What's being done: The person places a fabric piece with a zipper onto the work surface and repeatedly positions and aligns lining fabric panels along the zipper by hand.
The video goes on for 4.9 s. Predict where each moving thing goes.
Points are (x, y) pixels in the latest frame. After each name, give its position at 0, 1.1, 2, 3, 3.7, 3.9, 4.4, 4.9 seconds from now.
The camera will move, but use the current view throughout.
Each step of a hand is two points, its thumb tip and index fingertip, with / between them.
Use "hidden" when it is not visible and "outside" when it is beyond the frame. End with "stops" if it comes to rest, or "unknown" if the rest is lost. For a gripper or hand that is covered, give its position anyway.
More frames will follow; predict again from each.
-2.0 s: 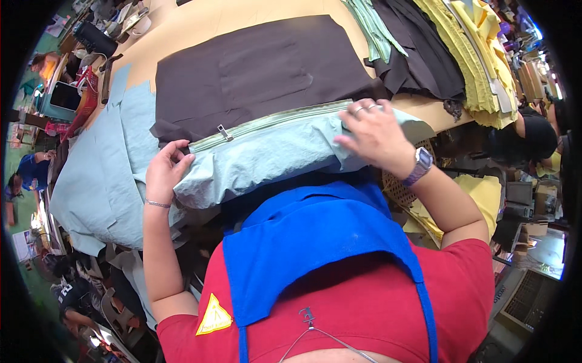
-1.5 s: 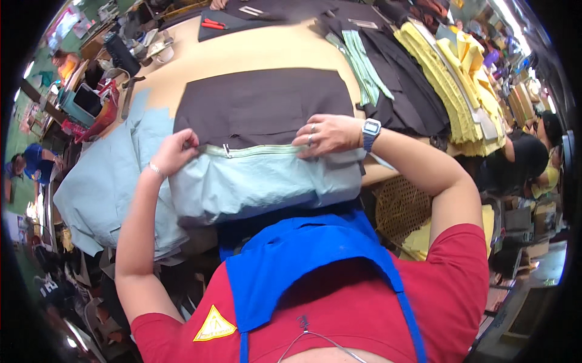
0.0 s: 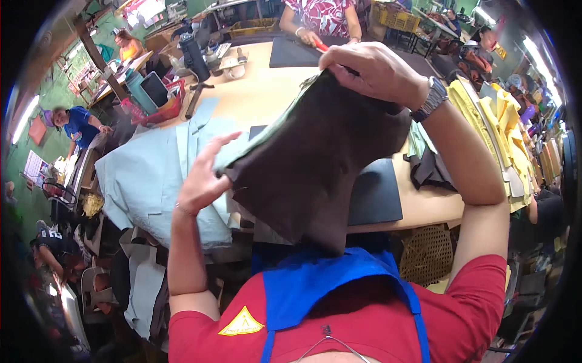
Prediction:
dark fabric piece with green zipper and light blue lining: (305, 154) (404, 115) (383, 115) (315, 140) (318, 138) stops
left hand: (242, 173)/(239, 135) (311, 129)/(312, 106) (278, 111)/(280, 102) (284, 192)/(284, 166) (326, 183)/(322, 166) (319, 169)/(322, 163) (327, 165)/(324, 159) (329, 163)/(322, 161)
right hand: (334, 71)/(328, 65) (411, 11)/outside (429, 51)/(432, 45) (378, 183)/(376, 169) (365, 147)/(361, 140) (341, 173)/(340, 165) (340, 164)/(343, 161) (337, 162)/(340, 160)

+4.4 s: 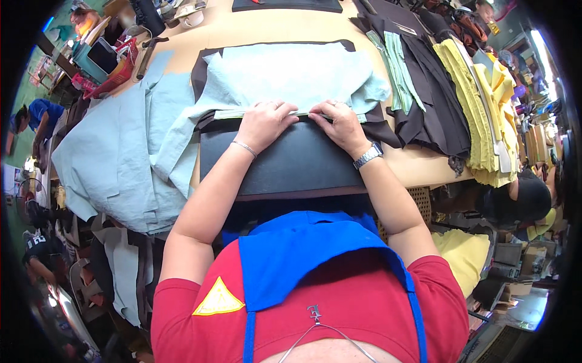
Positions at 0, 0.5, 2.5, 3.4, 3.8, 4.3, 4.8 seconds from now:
light blue lining fabric panel: (113, 162) (113, 162) (129, 159) (118, 145) (253, 167) (305, 189) (287, 180)
left hand: (296, 117)/(293, 111) (299, 115)/(291, 112) (110, 144)/(103, 146) (49, 108)/(46, 89) (275, 190)/(278, 172) (209, 219)/(203, 216) (211, 152)/(215, 134)
right hand: (312, 116)/(316, 113) (309, 113)/(312, 111) (342, 136)/(340, 127) (338, 137)/(337, 126) (290, 205)/(290, 158) (423, 173)/(408, 169) (340, 149)/(343, 146)

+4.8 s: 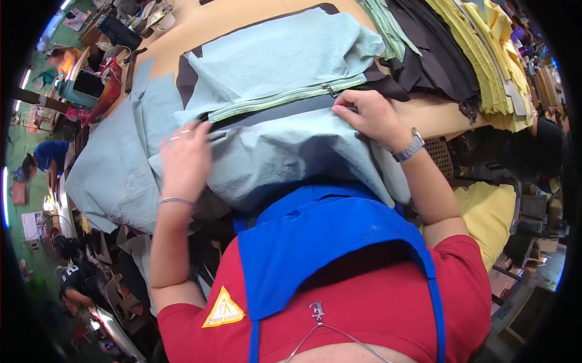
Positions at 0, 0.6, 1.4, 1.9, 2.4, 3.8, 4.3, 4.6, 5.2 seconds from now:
light blue lining fabric panel: (286, 154) (307, 145) (303, 147) (292, 140) (291, 140) (289, 139) (302, 143) stops
left hand: (206, 144)/(206, 125) (290, 132)/(284, 123) (287, 127)/(283, 124) (273, 107)/(268, 108) (272, 107)/(263, 108) (269, 106)/(262, 110) (299, 118)/(294, 97) (304, 127)/(293, 97) (308, 128)/(293, 98)
right hand: (336, 112)/(339, 108) (331, 96)/(336, 91) (298, 108)/(297, 94) (309, 100)/(313, 95) (303, 102)/(311, 100) (302, 101)/(311, 98) (305, 100)/(312, 97) (320, 97)/(325, 95) (319, 96)/(323, 95)

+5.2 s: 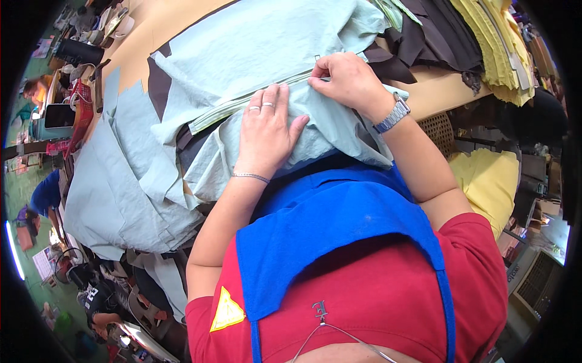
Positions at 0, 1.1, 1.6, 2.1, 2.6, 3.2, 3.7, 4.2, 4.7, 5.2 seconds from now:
light blue lining fabric panel: (302, 134) (287, 133) (281, 133) (285, 129) (285, 128) (283, 129) (285, 127) (288, 124) (287, 128) (286, 133)
left hand: (304, 118)/(283, 86) (338, 123)/(308, 82) (353, 123)/(325, 78) (356, 123)/(324, 74) (357, 122)/(335, 72) (362, 122)/(332, 71) (368, 116)/(343, 67) (367, 117)/(342, 68) (368, 116)/(344, 67) (254, 111)/(244, 98)
right hand: (313, 80)/(317, 77) (336, 72)/(341, 67) (336, 73)/(340, 69) (359, 64)/(360, 62) (356, 63)/(360, 61) (357, 65)/(360, 65) (364, 64)/(367, 62) (367, 60)/(370, 57) (366, 59)/(363, 56) (288, 120)/(274, 99)

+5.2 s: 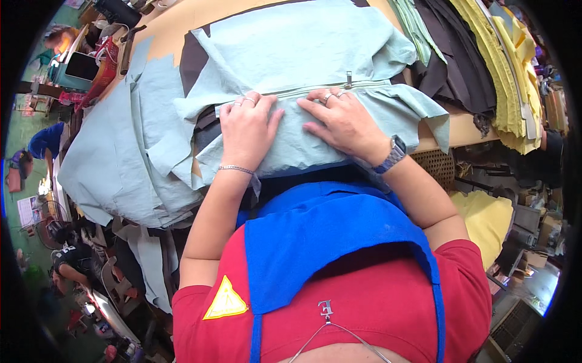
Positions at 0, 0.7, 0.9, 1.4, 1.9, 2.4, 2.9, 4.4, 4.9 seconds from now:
left hand: (279, 111)/(272, 97) (270, 103)/(264, 103) (269, 104)/(260, 103) (269, 103)/(259, 103) (254, 113)/(248, 112) (245, 110)/(245, 101) (242, 116)/(238, 108) (207, 135)/(211, 120) (247, 143)/(232, 134)
right hand: (309, 126)/(301, 103) (298, 132)/(295, 102) (299, 131)/(293, 101) (297, 131)/(296, 102) (288, 137)/(280, 103) (288, 136)/(281, 104) (287, 137)/(280, 104) (270, 140)/(264, 107) (272, 139)/(265, 106)

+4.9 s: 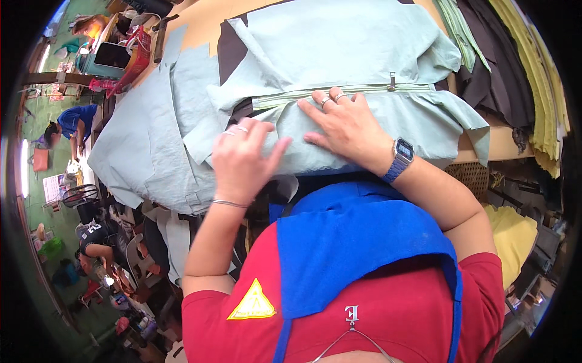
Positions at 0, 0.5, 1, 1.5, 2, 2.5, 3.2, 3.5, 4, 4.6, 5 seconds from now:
dark fabric piece with green zipper and light blue lining: (335, 54) (335, 54) (335, 54) (335, 54) (314, 45) stops
light blue lining fabric panel: (341, 136) (342, 137) (334, 131) (324, 134) (315, 138) stops
left hand: (284, 139)/(268, 129) (279, 160)/(272, 161) (237, 139)/(231, 133) (280, 109)/(276, 90) (272, 103)/(267, 105) (273, 101)/(268, 104) (260, 105)/(258, 106) (258, 104)/(254, 97) (260, 105)/(256, 97) (260, 105)/(256, 99) (259, 106)/(255, 103)

